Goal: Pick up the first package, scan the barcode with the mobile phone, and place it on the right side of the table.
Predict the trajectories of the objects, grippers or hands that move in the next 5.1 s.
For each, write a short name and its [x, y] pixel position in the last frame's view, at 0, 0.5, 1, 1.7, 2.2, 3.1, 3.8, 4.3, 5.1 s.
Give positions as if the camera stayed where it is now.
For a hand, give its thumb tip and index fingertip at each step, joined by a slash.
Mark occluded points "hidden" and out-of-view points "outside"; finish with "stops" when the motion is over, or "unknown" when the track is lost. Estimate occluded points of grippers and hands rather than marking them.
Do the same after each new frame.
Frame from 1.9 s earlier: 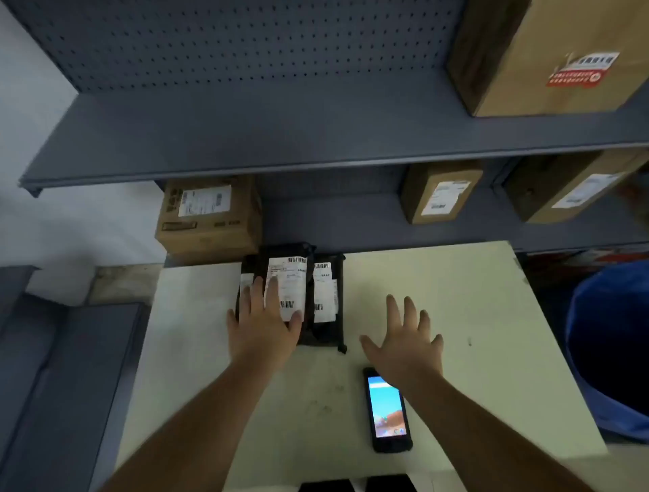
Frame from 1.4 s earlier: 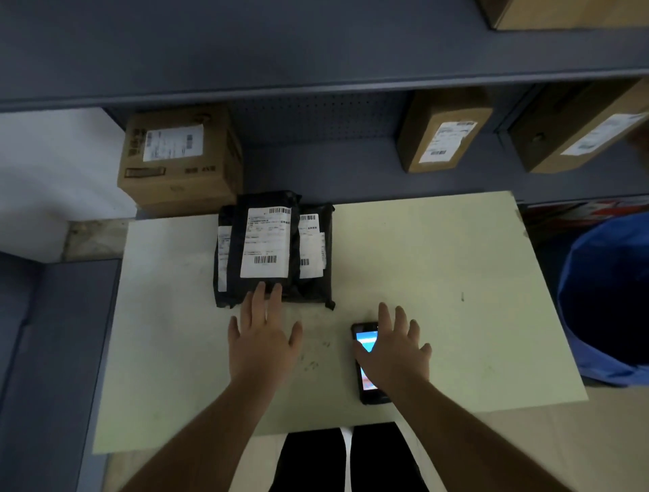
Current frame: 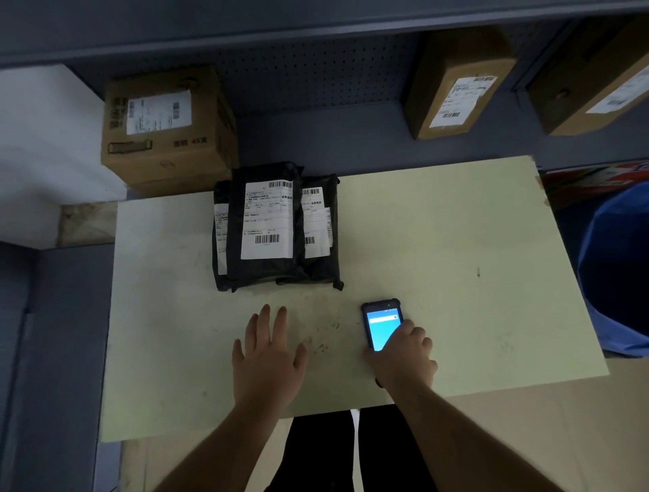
black mobile phone scanner: [385, 340] [399, 321] [391, 273] [382, 244] [398, 243] [422, 253] [417, 273] [409, 280] [427, 277]
black package with white label: [266, 221] [266, 221] [266, 221] [268, 220] [287, 218] [304, 211] [295, 189] [288, 191] [299, 195]
left hand: [301, 339]/[279, 302] [296, 325]/[273, 287] [265, 264]/[235, 234] [286, 214]/[241, 224] [299, 222]/[239, 207] [309, 209]/[282, 201] [303, 197]/[265, 178] [295, 199]/[258, 181] [309, 199]/[272, 185]
right hand: [367, 346]/[404, 326] [380, 334]/[412, 308] [370, 295]/[396, 261] [368, 272]/[398, 226] [380, 271]/[408, 224] [403, 281]/[418, 246] [390, 296]/[410, 264] [380, 301]/[404, 271] [397, 299]/[420, 269]

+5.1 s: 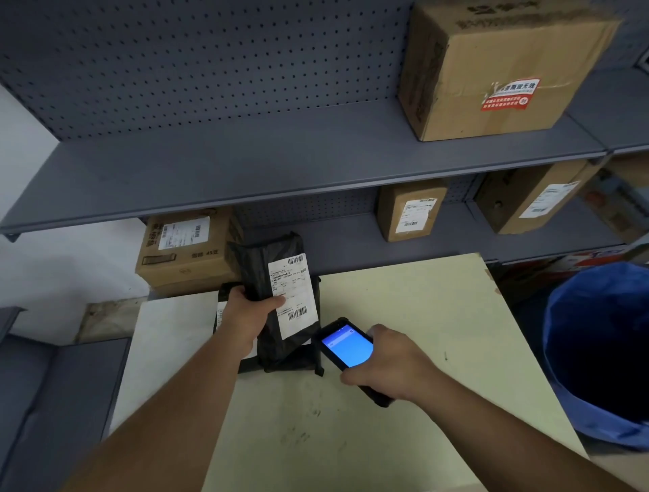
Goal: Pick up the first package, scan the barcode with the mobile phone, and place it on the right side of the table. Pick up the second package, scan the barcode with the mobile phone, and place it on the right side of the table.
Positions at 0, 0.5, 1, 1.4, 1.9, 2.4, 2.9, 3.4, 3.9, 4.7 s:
black mobile phone scanner: [354, 356] [409, 348] [442, 337] [458, 331] [463, 334] [417, 334] [371, 344] [360, 349] [372, 345] [399, 343]
black package with white label: [280, 295] [342, 303] [387, 309] [413, 305] [420, 302] stops
black package with white label: [302, 356] [302, 356] [302, 356] [302, 356] [302, 356] [302, 356] [302, 356] [291, 309] [301, 306] [339, 297]
left hand: [286, 298]/[261, 288] [345, 301]/[339, 301] [391, 305]/[384, 309] [418, 299]/[408, 311] [415, 295]/[407, 306] [375, 294]/[353, 294] [302, 309]/[287, 306] [301, 324]/[274, 323] [312, 315]/[277, 322] [342, 316]/[309, 307]
right hand: [345, 376]/[366, 352] [400, 367]/[418, 348] [431, 350]/[447, 335] [444, 343]/[459, 329] [451, 346]/[464, 330] [407, 350]/[424, 335] [362, 364]/[377, 345] [349, 369]/[365, 349] [362, 363]/[376, 344] [389, 360]/[404, 342]

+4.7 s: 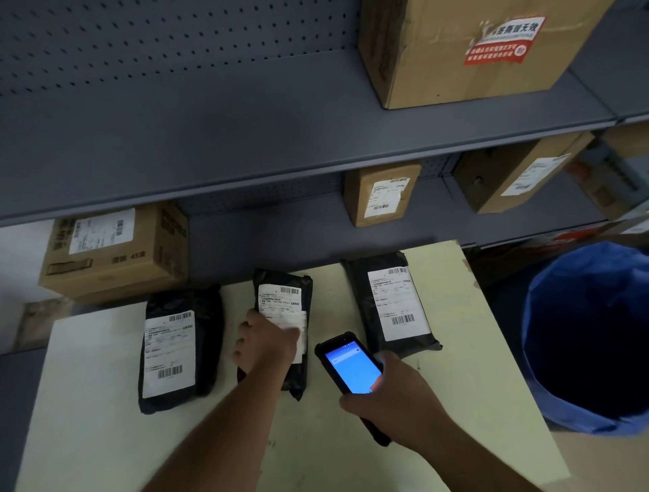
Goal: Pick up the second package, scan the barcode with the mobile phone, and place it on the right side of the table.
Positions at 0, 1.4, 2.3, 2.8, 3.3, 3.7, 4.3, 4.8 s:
black mobile phone scanner: [359, 378] [289, 432] [289, 432] [326, 416] [365, 396] [381, 388] [396, 388] [374, 383]
black package with white label: [279, 329] [229, 335] [229, 337] [264, 336] [302, 330] [313, 325] [326, 318] [328, 317]
left hand: [297, 330]/[257, 321] [233, 341]/[222, 322] [230, 342]/[222, 323] [265, 334]/[259, 325] [304, 324]/[291, 321] [311, 318]/[305, 319] [320, 313]/[322, 312] [294, 307]/[272, 303]
right hand: [345, 404]/[366, 374] [274, 467]/[306, 427] [274, 465]/[307, 423] [313, 447]/[341, 411] [353, 422]/[376, 389] [372, 412]/[395, 383] [388, 409]/[406, 377] [366, 409]/[393, 382]

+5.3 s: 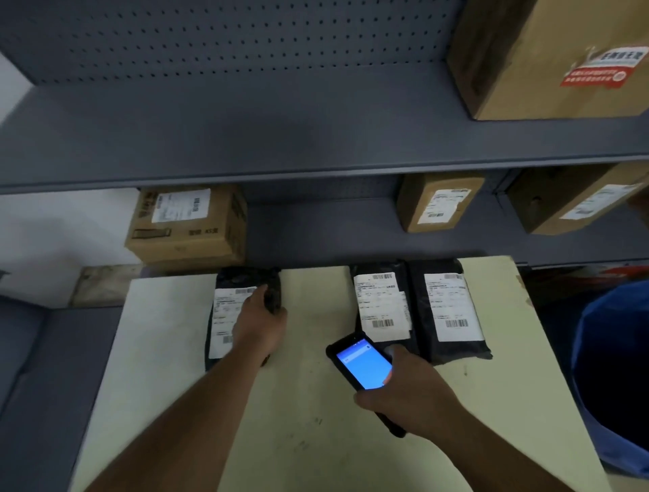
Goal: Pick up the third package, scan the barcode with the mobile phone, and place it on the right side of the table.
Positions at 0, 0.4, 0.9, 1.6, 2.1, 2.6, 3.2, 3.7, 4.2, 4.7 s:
black mobile phone scanner: [368, 374] [326, 378] [310, 374] [319, 369] [337, 374] [352, 380] [342, 402] [331, 406] [335, 408] [370, 404]
black package with white label: [239, 317] [245, 318] [247, 319] [251, 318] [260, 314] [270, 320] [283, 304] [280, 302] [279, 305] [311, 300]
left hand: [282, 306]/[262, 283] [238, 318]/[206, 300] [249, 314]/[209, 308] [261, 317]/[230, 317] [270, 319]/[234, 309] [267, 317]/[256, 316] [280, 311]/[267, 300] [275, 312]/[261, 298] [273, 313]/[260, 299] [307, 303]/[295, 293]
right hand: [359, 400]/[382, 374] [315, 403]/[339, 376] [300, 396]/[324, 374] [307, 389]/[331, 370] [326, 395]/[348, 374] [342, 402]/[365, 382] [328, 426]/[355, 400] [316, 435]/[346, 405] [321, 433]/[351, 406] [357, 429]/[384, 404]

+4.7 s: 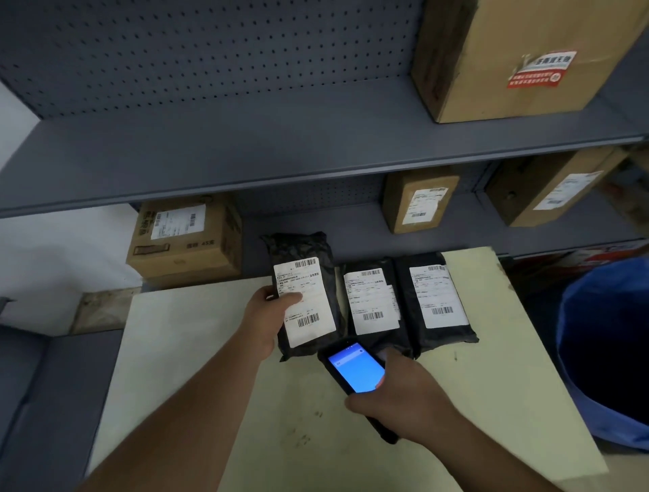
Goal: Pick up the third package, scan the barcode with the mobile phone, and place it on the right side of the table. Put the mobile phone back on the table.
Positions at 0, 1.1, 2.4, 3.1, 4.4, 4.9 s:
black mobile phone scanner: [361, 379] [482, 367] [381, 385] [363, 413] [358, 438] [356, 438]
black package with white label: [305, 296] [405, 291] stops
left hand: [301, 298]/[289, 291] [405, 284]/[401, 284] [326, 309]/[304, 304] [293, 370]/[274, 350] [302, 432]/[282, 396] [295, 434]/[277, 400]
right hand: [350, 401]/[374, 380] [464, 387]/[480, 371] [370, 408]/[393, 385] [348, 426]/[377, 407] [342, 447]/[378, 424] [341, 433]/[379, 409]

